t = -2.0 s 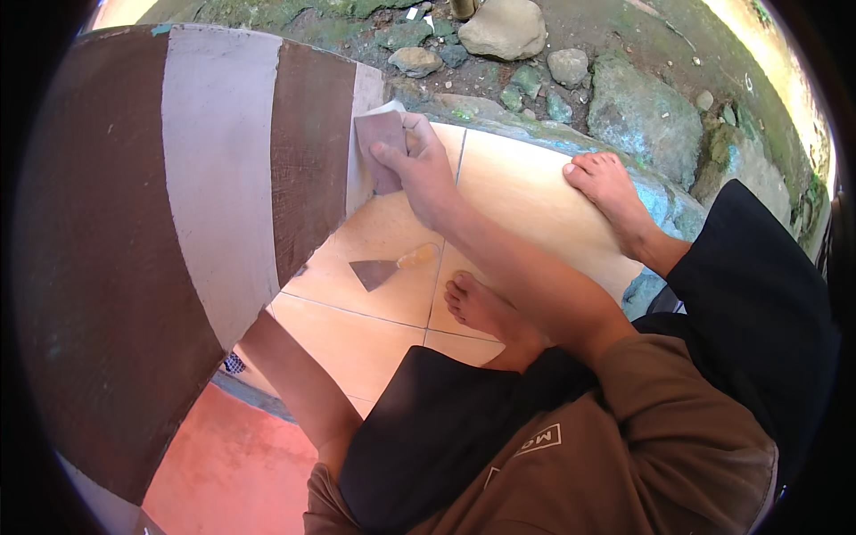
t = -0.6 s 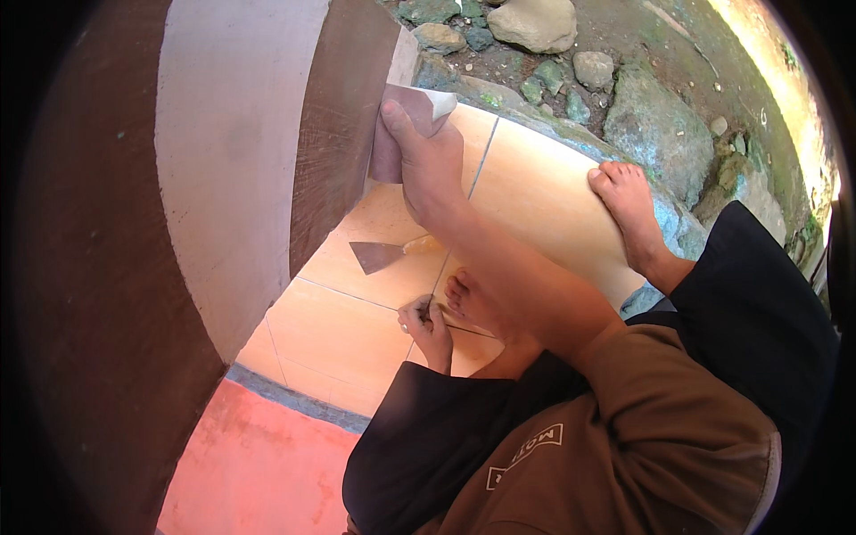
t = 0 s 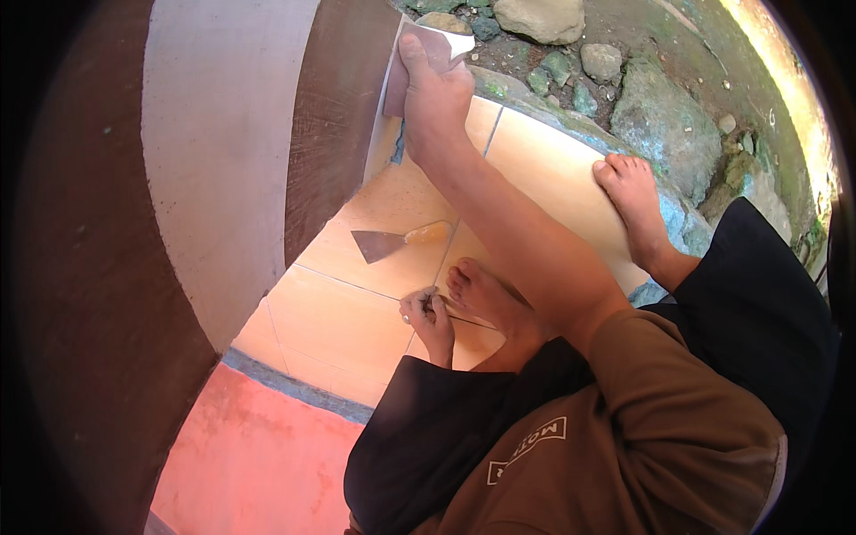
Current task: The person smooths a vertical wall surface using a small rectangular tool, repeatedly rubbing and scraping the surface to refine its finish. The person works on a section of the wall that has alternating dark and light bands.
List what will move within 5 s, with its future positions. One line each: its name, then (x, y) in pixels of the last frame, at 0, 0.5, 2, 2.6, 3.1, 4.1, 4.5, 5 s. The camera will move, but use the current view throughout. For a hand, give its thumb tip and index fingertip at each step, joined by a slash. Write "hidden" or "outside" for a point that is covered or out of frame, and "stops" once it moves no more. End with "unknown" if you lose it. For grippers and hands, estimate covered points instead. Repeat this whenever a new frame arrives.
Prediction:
folded brown sandpaper sheet: (420, 64) (409, 79) (421, 59) (427, 36) (416, 48) (413, 43) (429, 21) (417, 36)
right hand: (406, 38)/(406, 46) (398, 63)/(395, 73) (404, 43)/(406, 52) (414, 21)/(413, 31) (413, 25)/(408, 39) (412, 23)/(407, 31) (421, 12)/(420, 21) (414, 14)/(414, 27)

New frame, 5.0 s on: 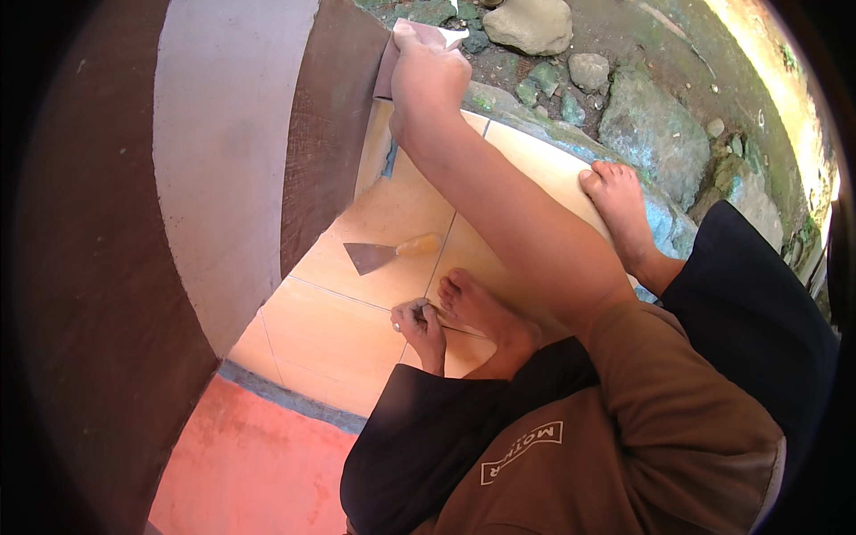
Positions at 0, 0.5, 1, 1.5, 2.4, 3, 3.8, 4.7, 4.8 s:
folded brown sandpaper sheet: (412, 48) (410, 43) (416, 49) (410, 61) (422, 47) (425, 45) (419, 68) stops
right hand: (409, 27)/(409, 39) (411, 23)/(415, 37) (410, 32)/(412, 42) (409, 33)/(409, 43) (419, 30)/(418, 43) (419, 34)/(414, 46) (406, 51)/(406, 54) stops

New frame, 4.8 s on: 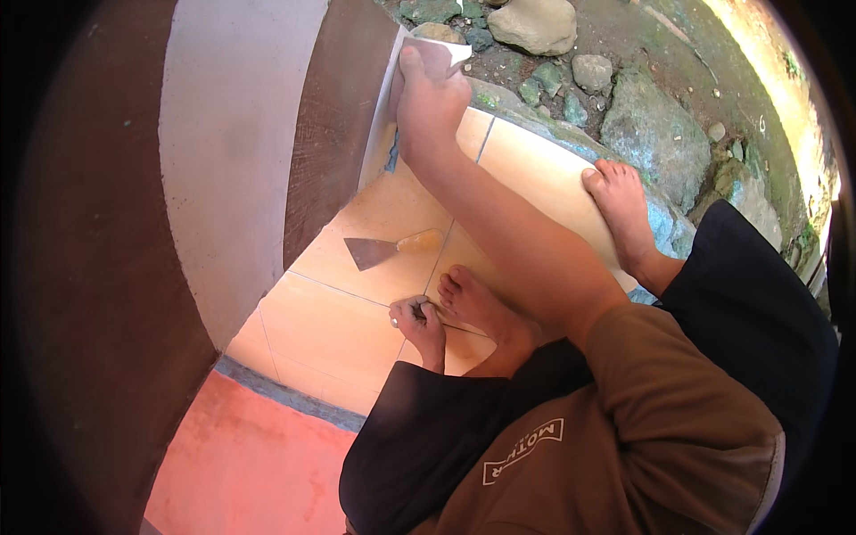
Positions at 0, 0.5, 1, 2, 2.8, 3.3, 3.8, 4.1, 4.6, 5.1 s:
folded brown sandpaper sheet: (427, 64) (432, 57) (436, 44) (441, 33) (429, 35) (428, 39) (439, 48) (429, 62) (429, 58) (416, 99)
right hand: (413, 47)/(414, 53) (422, 39)/(425, 45) (421, 31)/(423, 38) (425, 21)/(432, 33) (416, 21)/(424, 35) (419, 19)/(421, 36) (428, 40)/(431, 50) (421, 49)/(421, 61) (430, 42)/(452, 59) (424, 73)/(434, 81)

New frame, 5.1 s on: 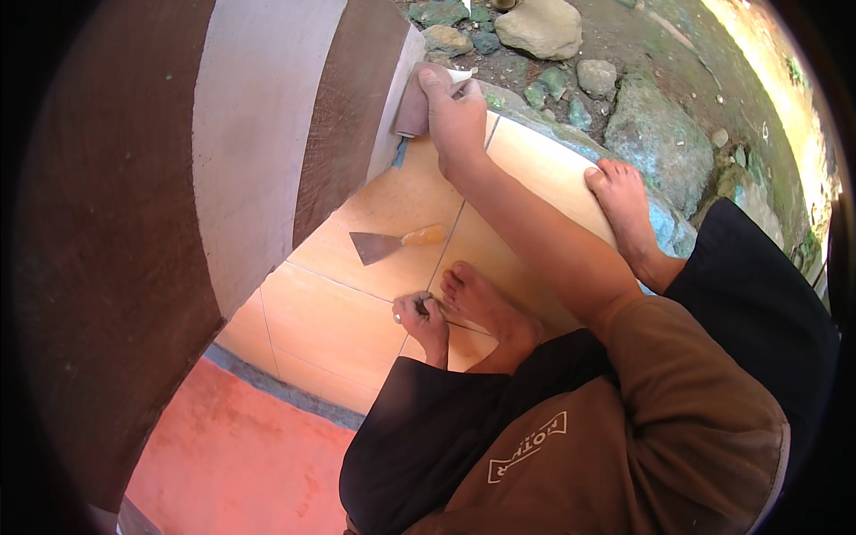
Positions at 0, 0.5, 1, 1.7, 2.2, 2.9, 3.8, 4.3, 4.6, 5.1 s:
folded brown sandpaper sheet: (420, 99) (414, 103) (400, 130) (400, 122) (421, 81) (418, 83) (426, 96) (424, 94) (424, 92) (422, 167)
left hand: (426, 300)/(429, 298) (425, 301)/(427, 299) (424, 302)/(427, 300) (424, 302)/(426, 300) (426, 302)/(428, 300) (426, 302)/(428, 301) (424, 302)/(427, 299) (425, 302)/(427, 300) (425, 302)/(427, 301) (391, 290)/(382, 283)
right hand: (428, 74)/(437, 82) (426, 87)/(436, 97) (406, 102)/(405, 112) (408, 86)/(405, 87) (425, 63)/(423, 75) (421, 66)/(423, 82) (415, 82)/(421, 78) (417, 74)/(418, 76) (416, 73)/(416, 78) (404, 174)/(432, 152)

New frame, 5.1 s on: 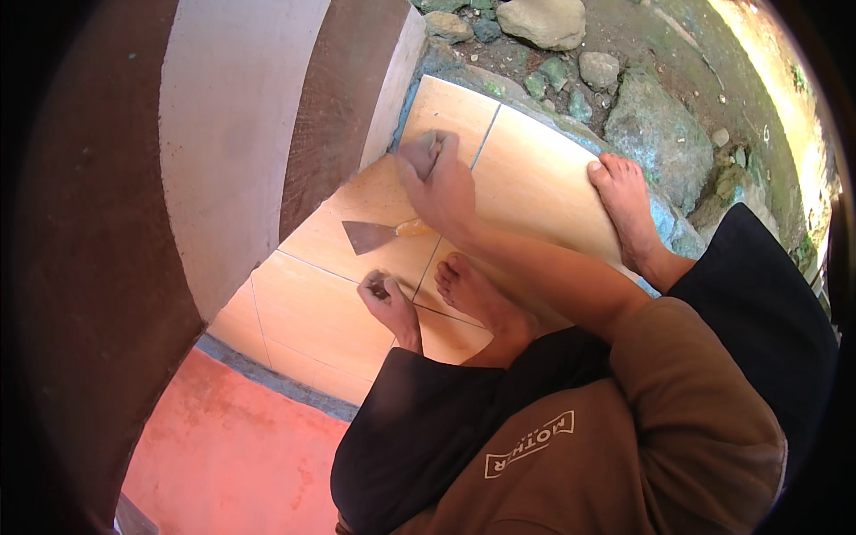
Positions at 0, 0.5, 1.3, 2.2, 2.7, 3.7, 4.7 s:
folded brown sandpaper sheet: (421, 154) (416, 188) stops
metal scraper with wooden handle: (387, 233) (370, 235) (395, 150) (405, 118) (405, 125) (426, 95) (401, 92)
left hand: (386, 279)/(377, 272) (357, 233)/(325, 231) (315, 257)/(318, 248) (381, 251)/(374, 241) (383, 253)/(374, 242) (397, 240)/(385, 231) (387, 251)/(373, 238)
right hand: (402, 161)/(432, 139) (399, 255)/(381, 235) (402, 133)/(411, 108) (410, 77)/(402, 71) (414, 81)/(394, 96) (422, 45)/(409, 66) (415, 49)/(405, 55)

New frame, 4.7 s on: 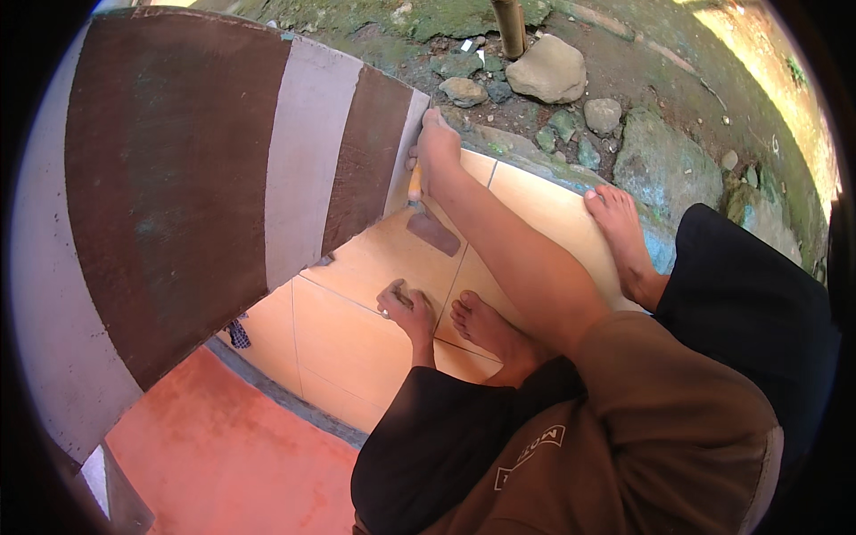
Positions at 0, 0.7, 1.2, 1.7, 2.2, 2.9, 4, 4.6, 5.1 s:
folded brown sandpaper sheet: (433, 233) (433, 233) (433, 233) (433, 233) (433, 233) (433, 233) (411, 257) (416, 227) (417, 135)
metal scraper with wooden handle: (419, 158) (406, 166) (411, 164) (415, 152) (417, 163) (431, 155) (480, 188) stops
left hand: (411, 295)/(400, 284) (409, 300)/(398, 290) (412, 299)/(399, 289) (412, 298)/(401, 289) (411, 297)/(399, 287) (412, 298)/(402, 288) (402, 245)/(396, 234) (380, 263)/(379, 245) (485, 307)/(479, 297)
right hand: (422, 123)/(418, 126) (414, 118)/(417, 107) (421, 123)/(418, 129) (423, 110)/(421, 107) (422, 121)/(419, 126) (431, 112)/(430, 119) (417, 275)/(418, 245) (421, 242)/(425, 233) (418, 148)/(424, 118)

